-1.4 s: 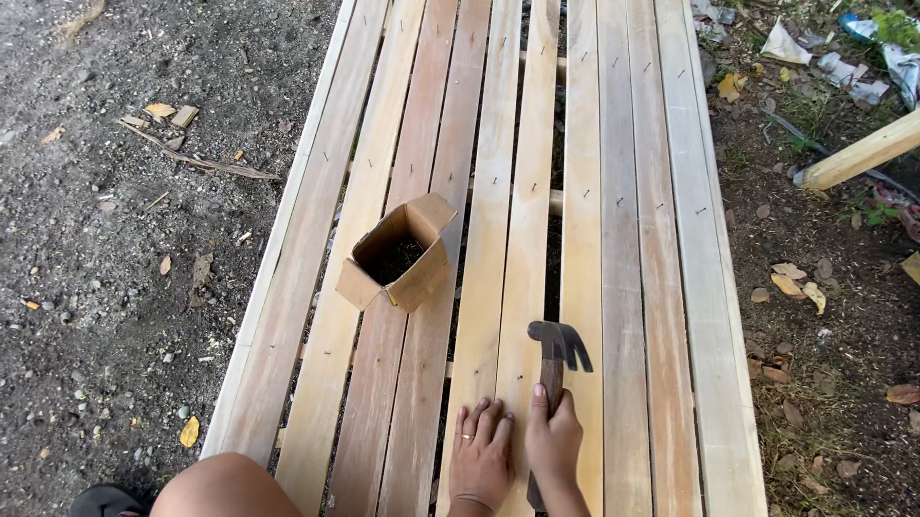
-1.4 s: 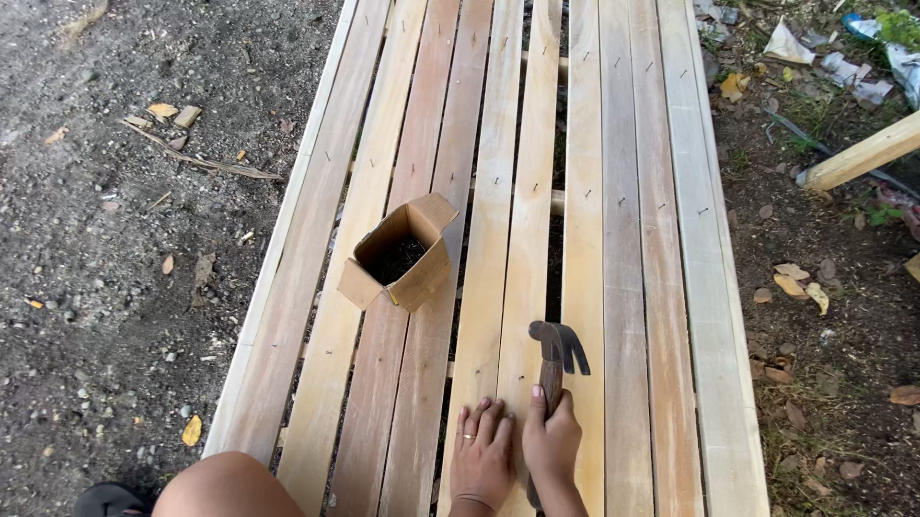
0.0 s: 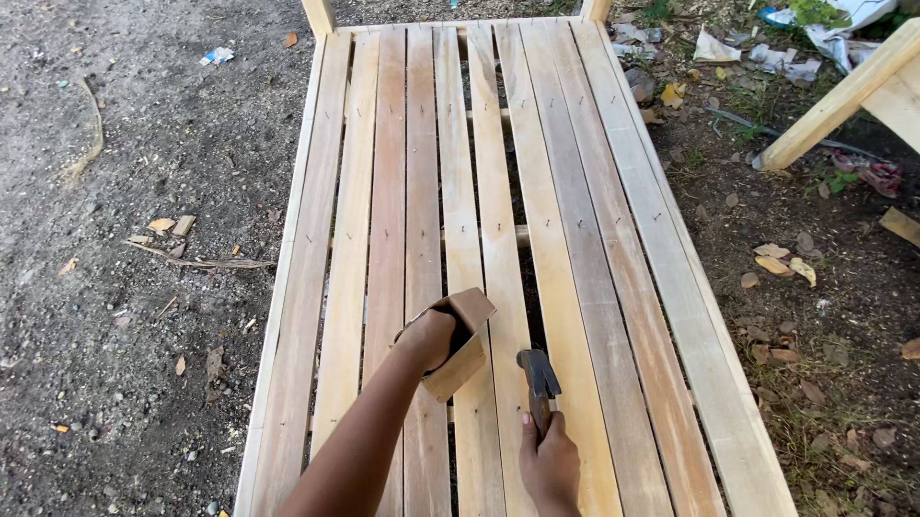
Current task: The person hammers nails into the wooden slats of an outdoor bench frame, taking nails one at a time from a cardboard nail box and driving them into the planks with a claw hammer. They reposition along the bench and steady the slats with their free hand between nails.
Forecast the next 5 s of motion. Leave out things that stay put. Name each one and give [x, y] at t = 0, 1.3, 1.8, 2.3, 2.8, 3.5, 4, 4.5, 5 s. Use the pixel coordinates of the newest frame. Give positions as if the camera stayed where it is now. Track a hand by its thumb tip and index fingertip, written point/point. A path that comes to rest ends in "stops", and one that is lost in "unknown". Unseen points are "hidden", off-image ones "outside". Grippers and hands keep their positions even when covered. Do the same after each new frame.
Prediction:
claw hammer: [539, 391] [618, 413] [620, 416] [629, 420] [635, 446] [622, 421] [668, 445] [650, 433] [654, 449]
small dark nail: hidden [555, 396] [565, 401] [581, 409] [576, 406] [583, 424] stops
left hand: [446, 337]/[453, 333] [559, 392]/[557, 388] [549, 397]/[555, 399] [559, 413]/[562, 384] [570, 414]/[566, 382] [553, 466]/[561, 435] [564, 489]/[569, 457] [564, 490]/[570, 456] [522, 415]/[521, 393]
right hand: [527, 415]/[541, 431] [607, 439]/[617, 449] [610, 441]/[619, 447] [619, 450]/[627, 454] [626, 481]/[644, 466] [610, 449]/[624, 459] [639, 476]/[647, 468] [628, 462]/[637, 471] [626, 486]/[655, 483]

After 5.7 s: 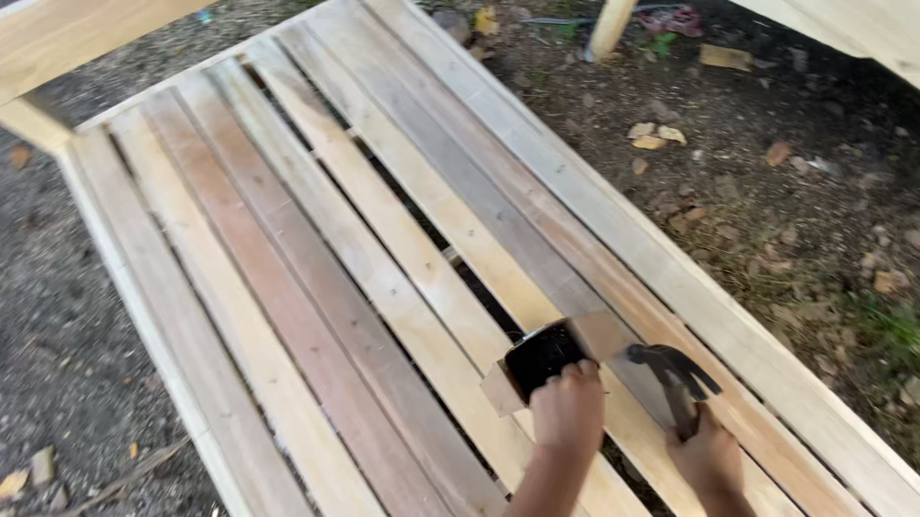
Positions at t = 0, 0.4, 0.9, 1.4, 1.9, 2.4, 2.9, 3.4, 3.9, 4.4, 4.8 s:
claw hammer: [676, 386] [658, 408] [634, 398] [615, 382] [613, 394] [616, 393] [625, 394] [636, 396] [658, 419] [648, 432] [646, 431]
cardboard nail box: [549, 359] [559, 362] [564, 353] [577, 348] [605, 340] [620, 330] stops
small dark nail: hidden hidden hidden hidden hidden hidden hidden [632, 355] [619, 373] [619, 385] [616, 388]
left hand: [583, 394]/[585, 386] [560, 403]/[570, 393] [539, 392]/[547, 383] [539, 374]/[532, 364] [525, 373]/[521, 365] [487, 337]/[491, 333] [495, 309]/[493, 308] [620, 356]/[615, 355] [613, 377]/[613, 372] [610, 386]/[607, 381] [604, 388]/[603, 385]
right hand: [667, 425]/[689, 405] [659, 446]/[682, 428] [640, 441]/[656, 418] [621, 424]/[634, 406] [619, 437]/[631, 418] [623, 436]/[636, 417] [631, 440]/[645, 418] [639, 441]/[655, 421] [643, 454]/[661, 459] [644, 469]/[660, 464] [643, 467]/[657, 465]

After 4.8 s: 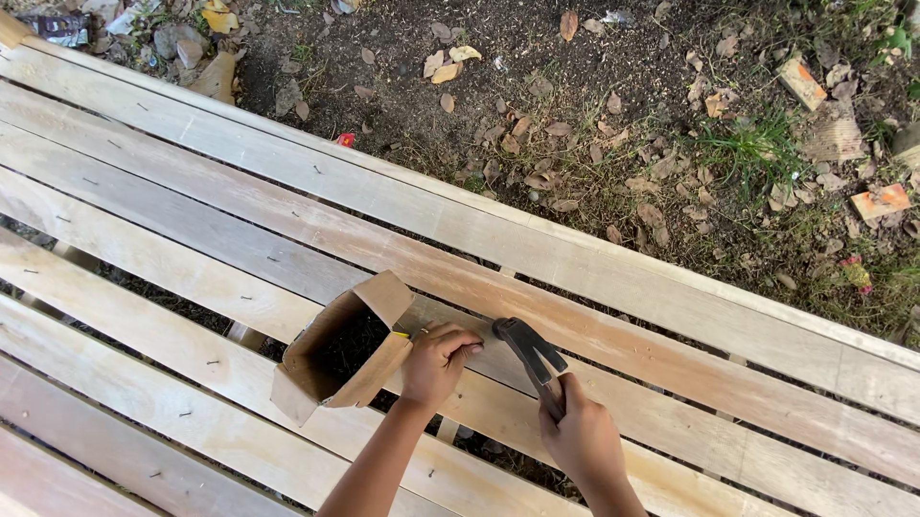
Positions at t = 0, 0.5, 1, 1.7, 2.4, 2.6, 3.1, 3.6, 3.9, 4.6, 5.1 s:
claw hammer: [536, 363] [536, 373] [544, 375] [525, 372] [527, 328] [526, 327] [524, 327] [560, 308] [559, 315] stops
small dark nail: hidden hidden hidden hidden hidden hidden hidden [477, 297] [502, 276] [500, 297] [502, 304]
left hand: [477, 347]/[474, 345] [482, 350]/[478, 346] [475, 352]/[475, 345] [458, 356]/[464, 344] [369, 320]/[371, 314] [367, 318]/[368, 313] [377, 300]/[364, 305] [486, 300]/[485, 282] [496, 279]/[492, 274] [500, 296]/[496, 295] [500, 306]/[493, 258]
right hand: [545, 400]/[557, 390] [533, 414]/[553, 418] [539, 414]/[558, 416] [522, 408]/[547, 405] [520, 360]/[538, 371] [519, 359]/[539, 371] [515, 360]/[534, 372] [546, 336]/[560, 354] [546, 346]/[561, 362] stops

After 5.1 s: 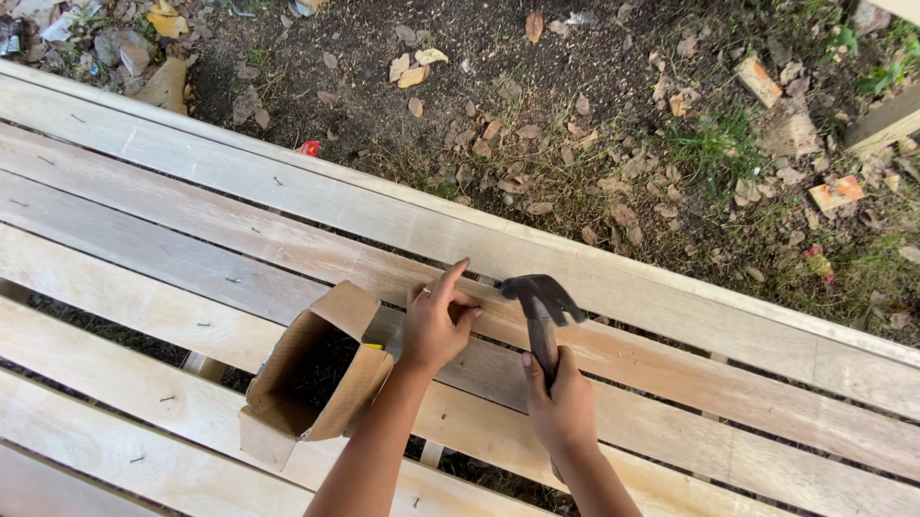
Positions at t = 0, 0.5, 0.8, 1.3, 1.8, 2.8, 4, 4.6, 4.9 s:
claw hammer: [540, 320] [516, 334] [537, 331] [549, 342] [526, 316] [515, 308] [561, 306] [567, 319] [569, 320]
cardboard nail box: [316, 375] [316, 375] [316, 375] [316, 375] [316, 375] [307, 368] [284, 416] stops
small dark nail: hidden hidden hidden hidden hidden hidden [459, 261] [493, 251] [493, 250]
left hand: [477, 310]/[467, 261] [477, 309]/[466, 260] [461, 309]/[457, 289] [455, 320]/[453, 293] [458, 332]/[457, 314] [314, 360]/[312, 357] [463, 262]/[456, 241] [489, 253]/[490, 249] [490, 252]/[489, 250]
right hand: [528, 353]/[544, 369] [510, 372]/[529, 378] [524, 367]/[543, 381] [525, 375]/[536, 359] [519, 353]/[539, 362] [509, 343]/[528, 351] [545, 336]/[556, 356] [549, 351]/[563, 373] [550, 352]/[562, 375]

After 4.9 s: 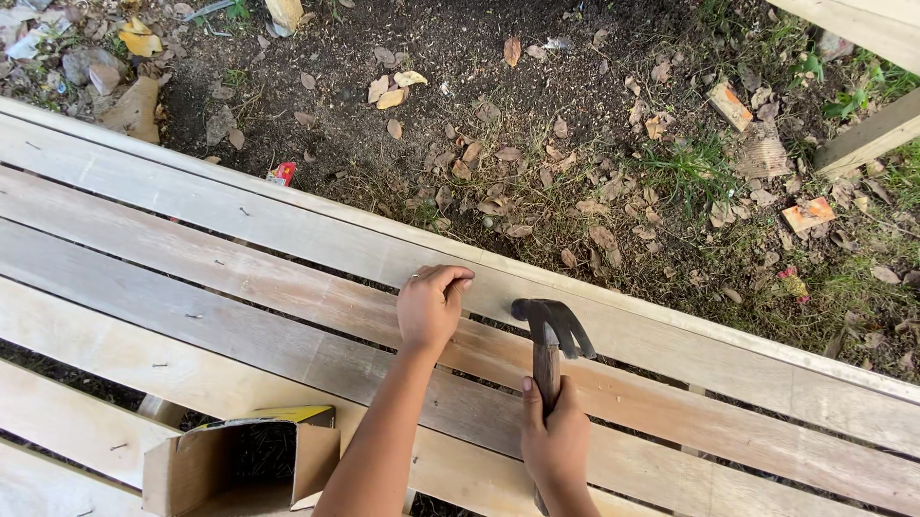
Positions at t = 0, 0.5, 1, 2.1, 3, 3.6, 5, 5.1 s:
claw hammer: [548, 346] [538, 323] [527, 299] [536, 343] [651, 388] [699, 449] [707, 397] [702, 399]
cardboard nail box: [244, 464] [244, 464] [244, 464] [244, 464] [399, 351] [538, 391] [640, 412] [640, 412]
small dark nail: hidden hidden hidden hidden hidden hidden [792, 512] [755, 486]
left hand: [468, 277]/[467, 275] [474, 284]/[456, 237] [473, 285]/[457, 239] [449, 303]/[446, 277] [421, 417]/[422, 411] [538, 386]/[533, 386] [685, 466]/[688, 450] [677, 450]/[679, 438]
right hand: [529, 379]/[542, 402] [526, 364]/[541, 380] [515, 336]/[533, 352] [521, 376]/[536, 392] [616, 418]/[626, 438] [662, 473]/[667, 487] [693, 423]/[690, 436] [688, 425]/[680, 435]

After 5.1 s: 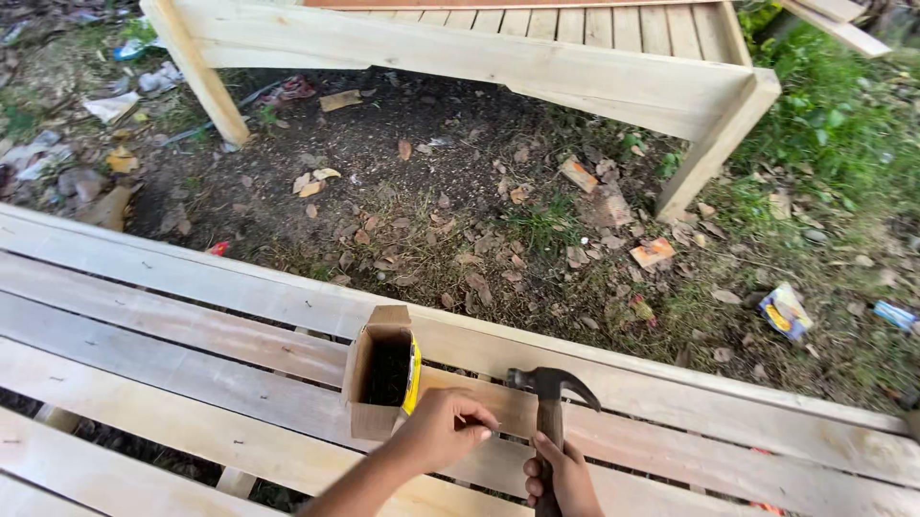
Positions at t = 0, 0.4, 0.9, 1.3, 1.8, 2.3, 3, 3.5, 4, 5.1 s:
claw hammer: [549, 408] [536, 386] [540, 398] [539, 398] [545, 379] [549, 376] [540, 387] [532, 396] [536, 403] [540, 409]
small dark nail: [494, 434] [474, 381] [486, 353] stops
left hand: [489, 436]/[493, 427] [472, 388]/[474, 383] [483, 358]/[479, 339] [483, 359]/[478, 336] [487, 363]/[477, 338] [472, 369]/[466, 342] [394, 360]/[396, 356] [390, 345]/[395, 347] [390, 346]/[389, 350] [476, 399]/[476, 393]
right hand: [536, 432]/[536, 444] [517, 421]/[524, 424] [518, 436]/[527, 435] [518, 434]/[526, 436] [534, 416]/[548, 413] [537, 414]/[550, 414] [530, 418]/[529, 431] [523, 428]/[526, 444] [528, 435]/[539, 442] [528, 442]/[538, 453]

